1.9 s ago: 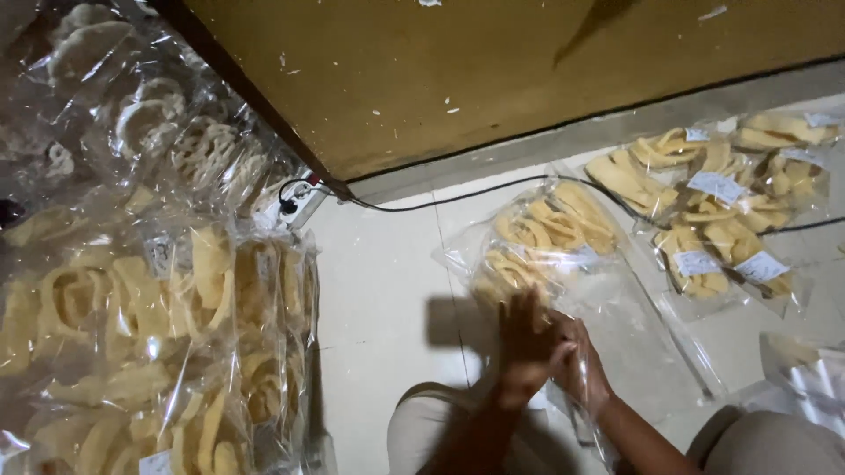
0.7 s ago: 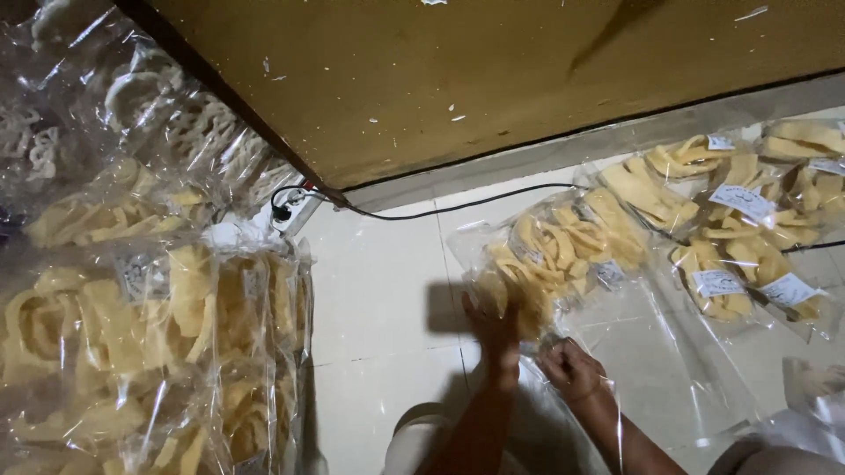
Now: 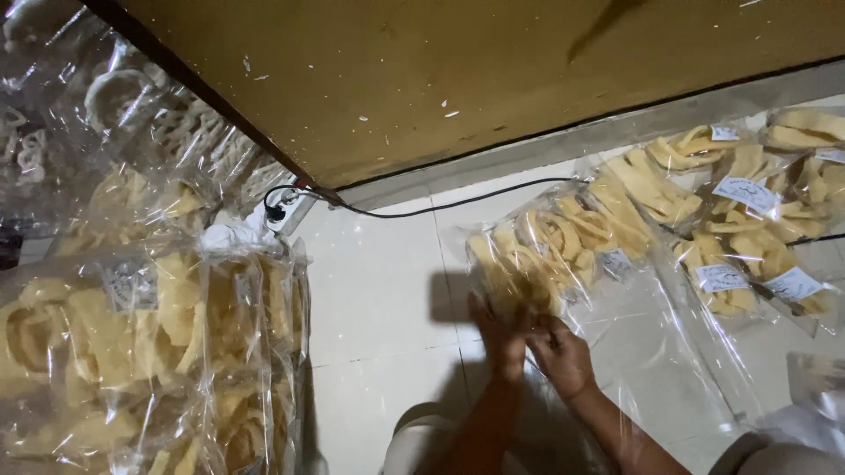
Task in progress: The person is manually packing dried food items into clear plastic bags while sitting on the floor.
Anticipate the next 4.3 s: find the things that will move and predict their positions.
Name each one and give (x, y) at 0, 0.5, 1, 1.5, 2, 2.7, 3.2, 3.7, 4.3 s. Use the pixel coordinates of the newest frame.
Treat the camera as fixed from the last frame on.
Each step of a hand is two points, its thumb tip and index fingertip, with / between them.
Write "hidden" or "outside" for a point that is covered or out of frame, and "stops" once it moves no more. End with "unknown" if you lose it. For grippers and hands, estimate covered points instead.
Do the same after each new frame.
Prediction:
large clear bag with cracker packs: (581, 297) (577, 296) (579, 305) (573, 304) (563, 302) (554, 294) (537, 287) stops
left hand: (529, 305)/(479, 284) (525, 300)/(500, 278) (433, 290)/(427, 290) (481, 283)/(417, 283) (573, 324)/(562, 290) (562, 329)/(555, 298) (553, 327)/(557, 300) (520, 308)/(510, 279) (529, 308)/(513, 275)
right hand: (533, 342)/(538, 322) (528, 361)/(528, 341) (561, 401)/(541, 385) (541, 355)/(542, 346) (562, 356)/(588, 314) (571, 317)/(581, 281) (511, 359)/(530, 328) (501, 358)/(505, 356) (570, 289)/(577, 279)

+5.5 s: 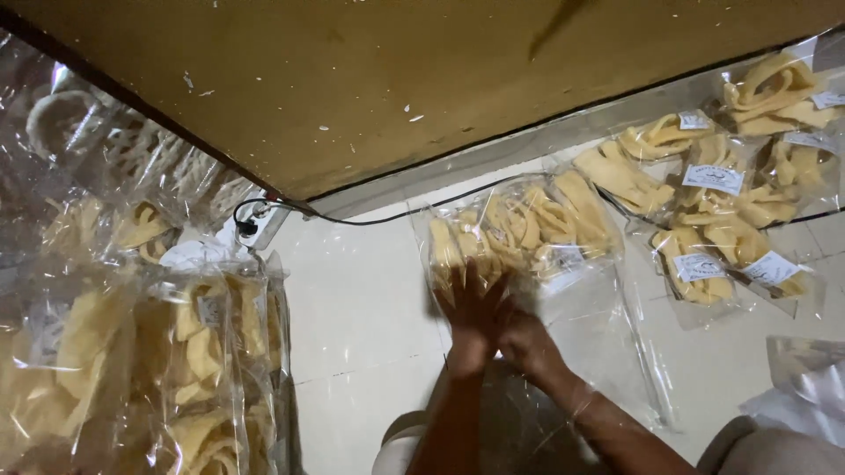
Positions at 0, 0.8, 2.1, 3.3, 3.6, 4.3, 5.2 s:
large clear bag with cracker packs: (535, 274) (540, 282) (541, 309) stops
small labeled pack of yellow crackers: (693, 267) (693, 267) (693, 267) outside outside (476, 461) outside
small labeled pack of yellow crackers: (758, 259) (758, 259) (758, 259) (758, 259) (758, 259) (758, 259) outside
left hand: (513, 300)/(508, 272) (503, 290)/(494, 267) (439, 391)/(422, 355) outside outside/(489, 461) outside/(488, 445) outside/(567, 474)
right hand: (498, 333)/(492, 327) (553, 372)/(546, 332) (702, 321)/(712, 280) outside outside (721, 334)/(710, 312) outside

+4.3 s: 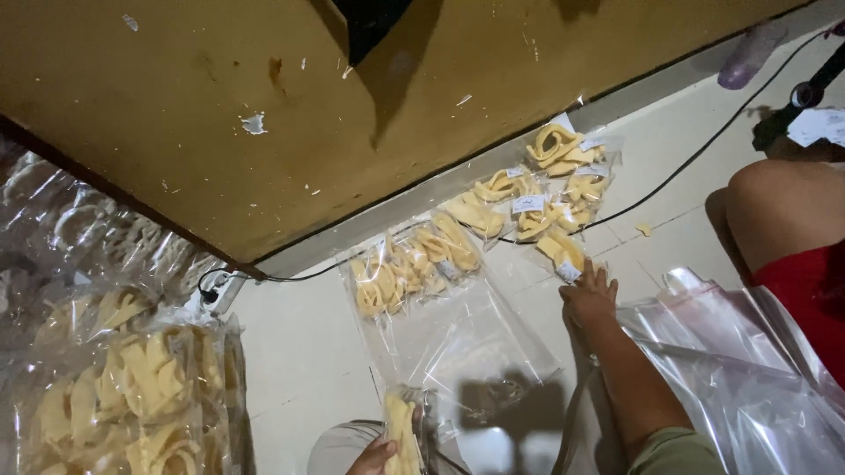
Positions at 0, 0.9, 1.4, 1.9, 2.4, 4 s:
small labeled pack of yellow crackers: (401, 433) (434, 411) (413, 429) (380, 437) (390, 445) hidden
small labeled pack of yellow crackers: (564, 255) (474, 426) (444, 442) (411, 438) (417, 443) hidden
stack of empty clear plastic bags: (739, 376) (739, 376) (739, 376) (712, 359) (692, 354) (648, 338)
left hand: (396, 443)/(414, 422) (420, 431)/(441, 401) (404, 440)/(417, 413) (371, 435)/(393, 417) (378, 443)/(400, 425) unknown
right hand: (566, 300)/(560, 288) (501, 460)/(503, 411) (632, 364)/(639, 341) (766, 394)/(828, 402) (725, 382)/(774, 391) (683, 359)/(702, 359)

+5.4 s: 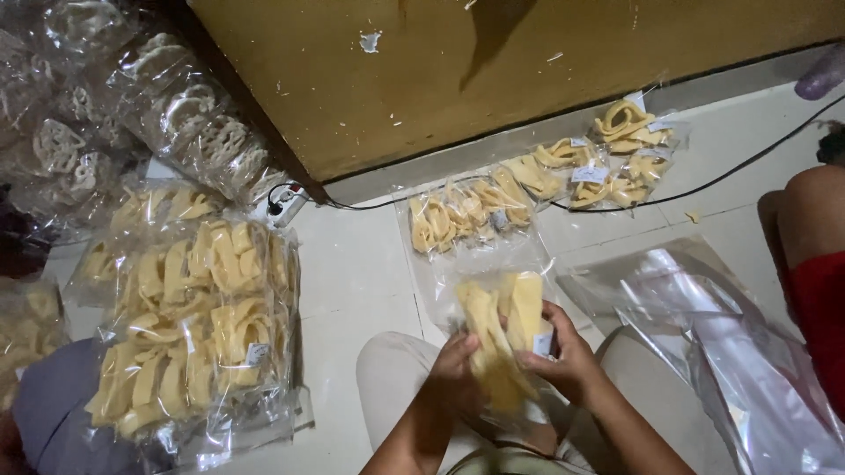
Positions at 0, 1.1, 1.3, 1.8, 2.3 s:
small labeled pack of yellow crackers: (488, 343) (524, 341) (524, 339) (526, 344) (526, 349)
small labeled pack of yellow crackers: (526, 330) (540, 338) (543, 336) (545, 341) (547, 346)
left hand: (473, 340)/(499, 324) (531, 352)/(517, 302) (524, 354)/(515, 298) (533, 357)/(494, 266) (541, 347)/(510, 273)
right hand: (522, 358)/(536, 303) (540, 380)/(551, 315) (535, 378)/(542, 310) (539, 388)/(546, 312) (542, 376)/(544, 312)

